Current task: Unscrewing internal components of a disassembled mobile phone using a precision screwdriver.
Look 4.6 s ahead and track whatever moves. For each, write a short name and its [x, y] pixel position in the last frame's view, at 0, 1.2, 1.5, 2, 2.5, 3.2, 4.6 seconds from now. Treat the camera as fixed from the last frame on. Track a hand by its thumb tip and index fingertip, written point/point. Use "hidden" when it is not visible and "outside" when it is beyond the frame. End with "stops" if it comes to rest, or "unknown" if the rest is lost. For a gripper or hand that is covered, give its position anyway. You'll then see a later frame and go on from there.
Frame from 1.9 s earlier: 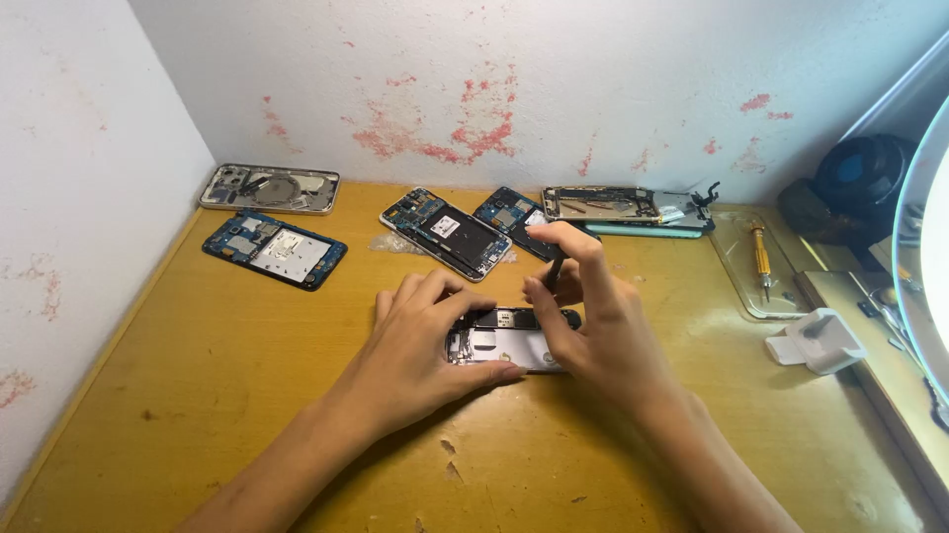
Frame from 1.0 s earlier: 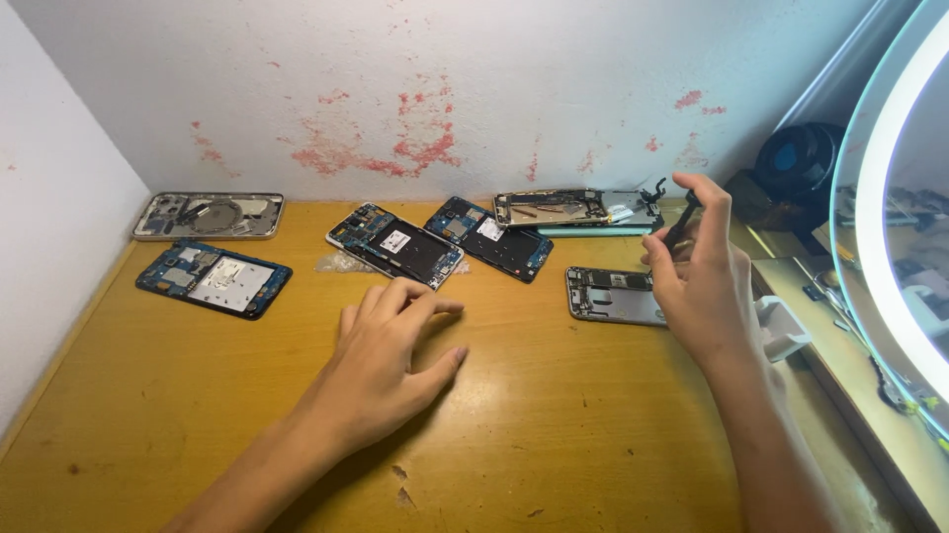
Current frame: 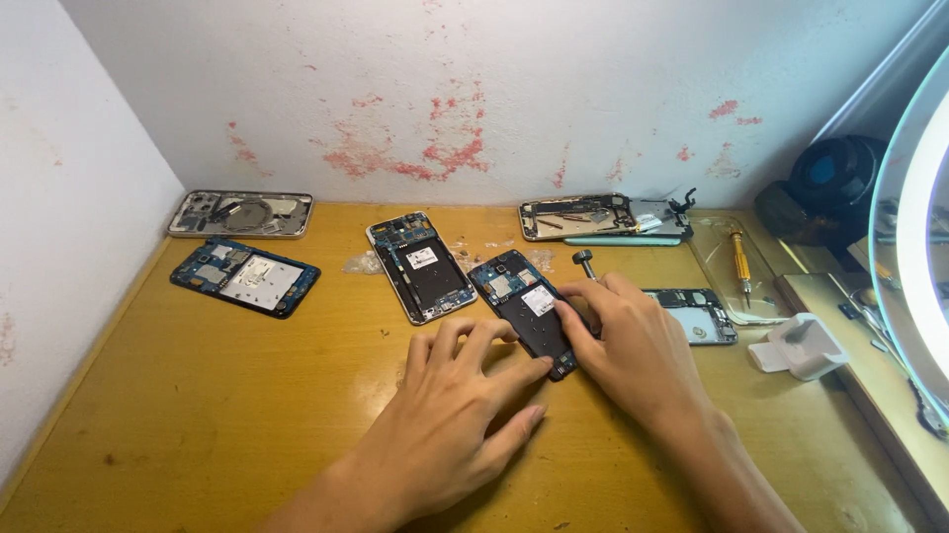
black precision screwdriver: [595, 283] [603, 286] [583, 298] [578, 301] [571, 305] [561, 311] [619, 292]
opened black phone with blue circuit board: [529, 311] [504, 383] [500, 372] [500, 370] [493, 373] [488, 371] [507, 368]
left hand: [537, 417]/[540, 363] [495, 421]/[473, 336] [498, 413]/[472, 334] [496, 409]/[464, 327] [501, 376]/[488, 339] [493, 369]/[481, 354] [524, 408]/[491, 319]
right hand: [563, 309]/[566, 295] [574, 293]/[558, 274] [562, 302]/[592, 221] [555, 304]/[592, 259] [548, 305]/[588, 249] [541, 311]/[579, 257] [582, 291]/[622, 221]

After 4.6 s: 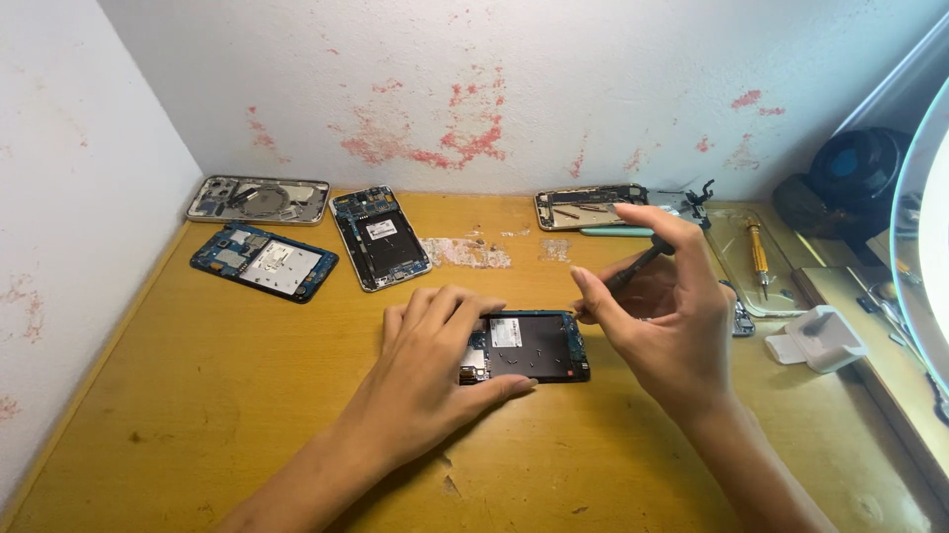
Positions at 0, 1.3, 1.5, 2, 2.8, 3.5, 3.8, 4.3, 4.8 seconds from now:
black precision screwdriver: [620, 278] [604, 287] stops
opened black phone with blue circuit board: [513, 346] [501, 332] stops
left hand: [526, 393]/[493, 305] [514, 377]/[481, 300] stops
right hand: [583, 277]/[624, 208] [576, 290]/[598, 222] [586, 288]/[594, 224] [580, 285]/[596, 234] [593, 289]/[606, 237] [571, 289]/[601, 242] [574, 279]/[603, 249] [575, 289]/[602, 238] [562, 300]/[599, 235]

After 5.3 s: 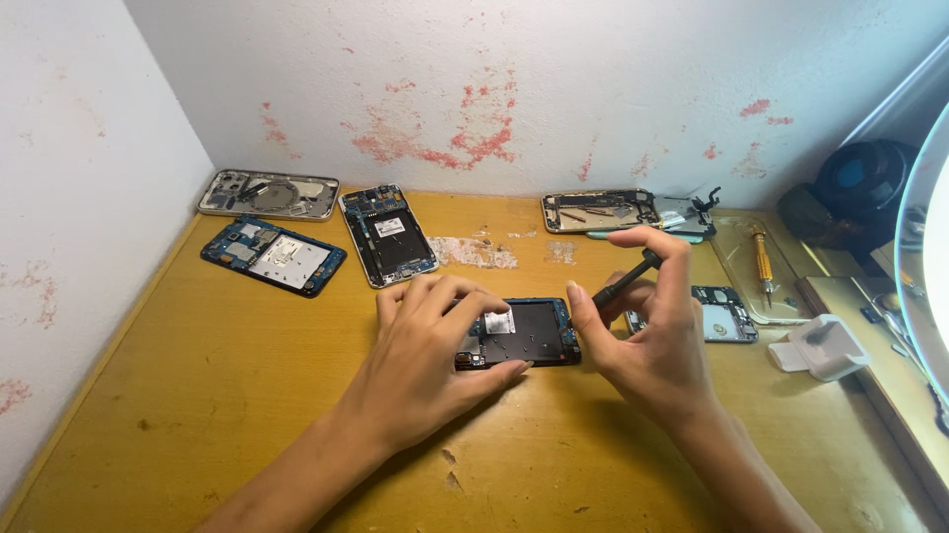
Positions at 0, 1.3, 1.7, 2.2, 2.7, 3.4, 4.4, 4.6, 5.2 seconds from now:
black precision screwdriver: [611, 290] [588, 306] [583, 309] [627, 279] [623, 279] [605, 277] [615, 275] [604, 276] [612, 276]
left hand: [518, 376]/[498, 312] [509, 366]/[502, 352] [510, 366]/[506, 348] [517, 369]/[489, 299] [517, 361]/[483, 289] [514, 363]/[488, 297] stops
right hand: [573, 295]/[622, 237] [553, 307]/[610, 250] [545, 312]/[609, 244] [602, 274]/[653, 215] [596, 278]/[643, 215] [575, 286]/[600, 220] [593, 275]/[617, 229] [583, 291]/[598, 233] [588, 278]/[612, 231]

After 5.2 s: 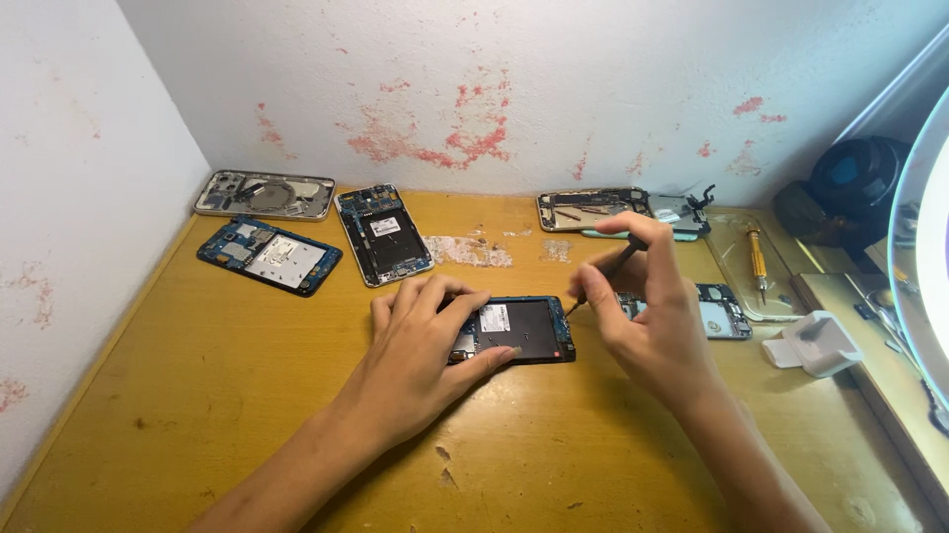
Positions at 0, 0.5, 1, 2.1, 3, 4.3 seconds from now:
black precision screwdriver: [607, 272] [602, 278] [585, 290] [571, 297] [605, 276] [604, 273]
left hand: [510, 362]/[484, 298] [510, 362]/[483, 299] [509, 362]/[485, 297] [498, 359]/[488, 338] [514, 368]/[475, 287] [518, 388]/[485, 305]
right hand: [583, 275]/[606, 228] [575, 281]/[604, 226] [554, 295]/[598, 233] [537, 304]/[590, 238] [568, 281]/[635, 213] [578, 276]/[619, 214]

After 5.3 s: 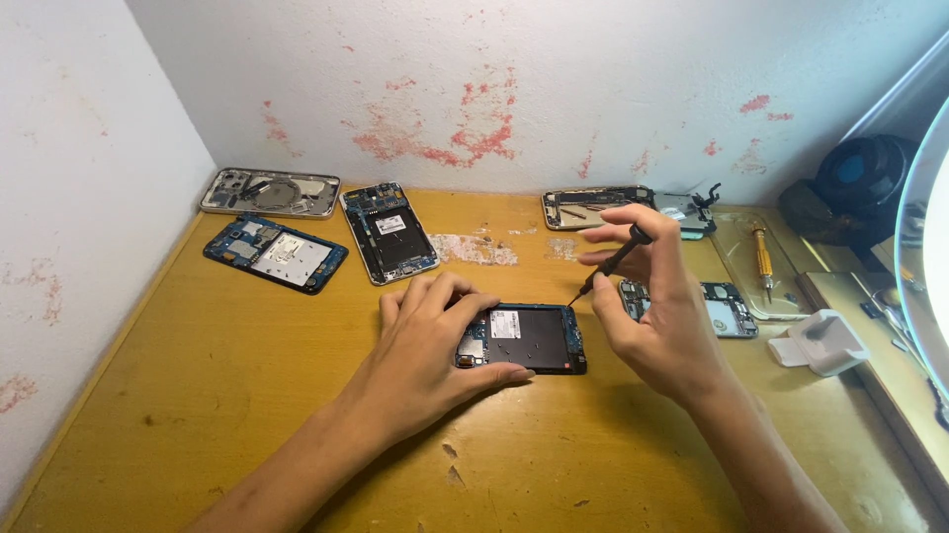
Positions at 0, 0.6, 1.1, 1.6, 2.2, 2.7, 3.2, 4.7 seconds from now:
black precision screwdriver: [608, 266] [607, 270] [612, 273] [616, 274] [596, 289] [578, 298] [568, 306] [601, 280]
opened black phone with blue circuit board: [510, 339] [512, 339] [513, 340] [511, 341] [510, 339] [513, 338] [511, 338] [521, 356]
left hand: [524, 387]/[491, 304] [525, 384]/[493, 304] [525, 386]/[492, 303] [523, 387]/[492, 305] [524, 381]/[499, 309] [506, 367]/[498, 349] [503, 365]/[495, 350] [527, 400]/[499, 321]
right hand: [597, 280]/[614, 213] [592, 277]/[615, 217] [598, 273]/[619, 217] [588, 274]/[633, 207] [565, 291]/[602, 228] [550, 298]/[591, 237] [541, 311]/[584, 243] [574, 280]/[623, 216]

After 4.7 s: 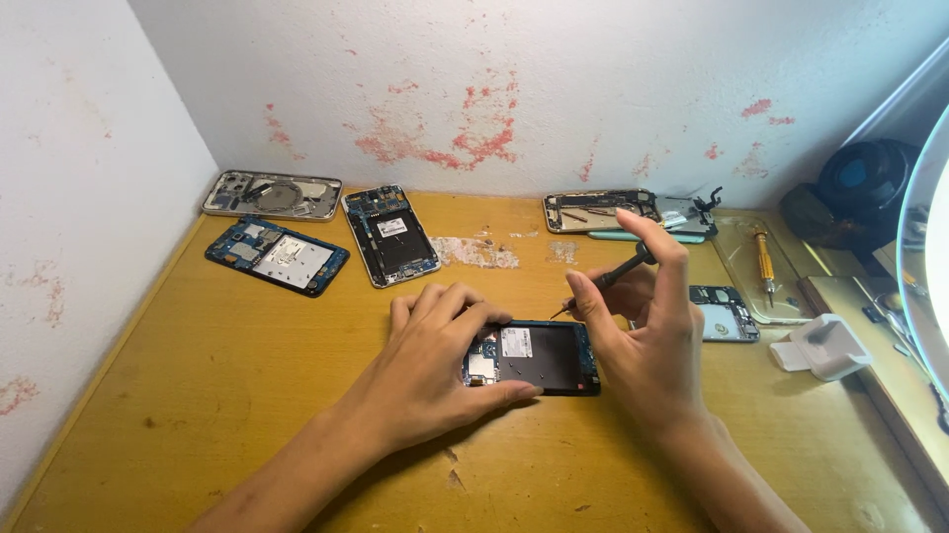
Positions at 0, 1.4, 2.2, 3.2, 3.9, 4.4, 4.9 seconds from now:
black precision screwdriver: [603, 281] [583, 286] [587, 280] [599, 282] [578, 295] stops
left hand: [529, 401]/[501, 322] [532, 407]/[504, 324] [532, 407]/[505, 324] [533, 398]/[505, 321] [527, 385]/[506, 325] [510, 365]/[502, 344] [506, 362]/[499, 345]
right hand: [577, 281]/[625, 217] [554, 290]/[581, 237] [571, 286]/[595, 221] [575, 285]/[612, 217] [554, 301]/[583, 234] [560, 295]/[600, 231] [555, 297]/[590, 231]

